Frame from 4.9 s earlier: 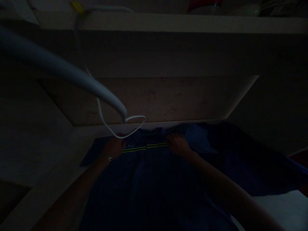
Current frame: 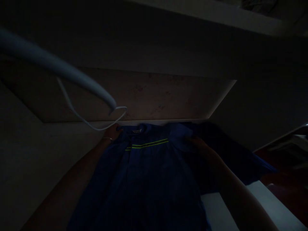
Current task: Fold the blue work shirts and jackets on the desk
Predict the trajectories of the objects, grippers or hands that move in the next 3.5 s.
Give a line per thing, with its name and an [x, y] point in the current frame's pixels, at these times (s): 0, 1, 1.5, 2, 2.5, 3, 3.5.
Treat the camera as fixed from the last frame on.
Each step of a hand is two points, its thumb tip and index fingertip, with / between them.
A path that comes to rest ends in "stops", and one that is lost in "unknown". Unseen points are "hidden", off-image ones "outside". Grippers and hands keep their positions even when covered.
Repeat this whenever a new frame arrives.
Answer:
blue work shirt with yellow-green chest stripes: [142, 176] [140, 187] [137, 184] [134, 175] [130, 208] [127, 230] [131, 226]
left hand: [122, 129]/[120, 127] [143, 165]/[141, 153] [116, 137]/[118, 135] [117, 127]/[117, 128] [103, 166]/[101, 165] unknown
right hand: [186, 137]/[186, 138] [169, 124]/[169, 124] [151, 130]/[151, 130] [144, 122]/[146, 122] [154, 149]/[154, 146] outside unknown

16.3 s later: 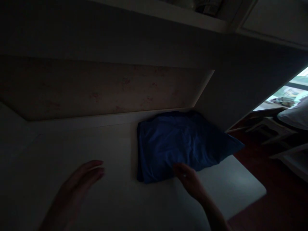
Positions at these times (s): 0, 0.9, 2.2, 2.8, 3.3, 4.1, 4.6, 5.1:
blue work shirt with yellow-green chest stripes: [178, 145] [176, 149] [193, 173] [188, 173] [186, 171] [184, 174] [147, 205] [24, 214]
right hand: [174, 170]/[172, 169] [205, 128]/[207, 127] [223, 144]/[220, 142] [214, 140]/[211, 137] [207, 135]/[210, 126] [198, 136]/[197, 136] [196, 142]/[191, 128] [108, 127]/[107, 113]

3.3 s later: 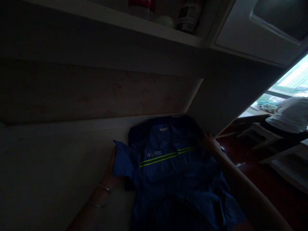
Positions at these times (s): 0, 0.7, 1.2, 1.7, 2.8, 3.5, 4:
blue work shirt with yellow-green chest stripes: [176, 178] [175, 182] [129, 218] outside outside [54, 203] [60, 201]
left hand: [120, 148]/[126, 150] [141, 154]/[139, 151] [52, 194]/[57, 195] outside unknown
right hand: [198, 140]/[201, 132] [190, 142]/[189, 142] [185, 148]/[180, 134] [97, 132]/[97, 118] outside [107, 151]/[104, 150] [93, 157]/[91, 149]

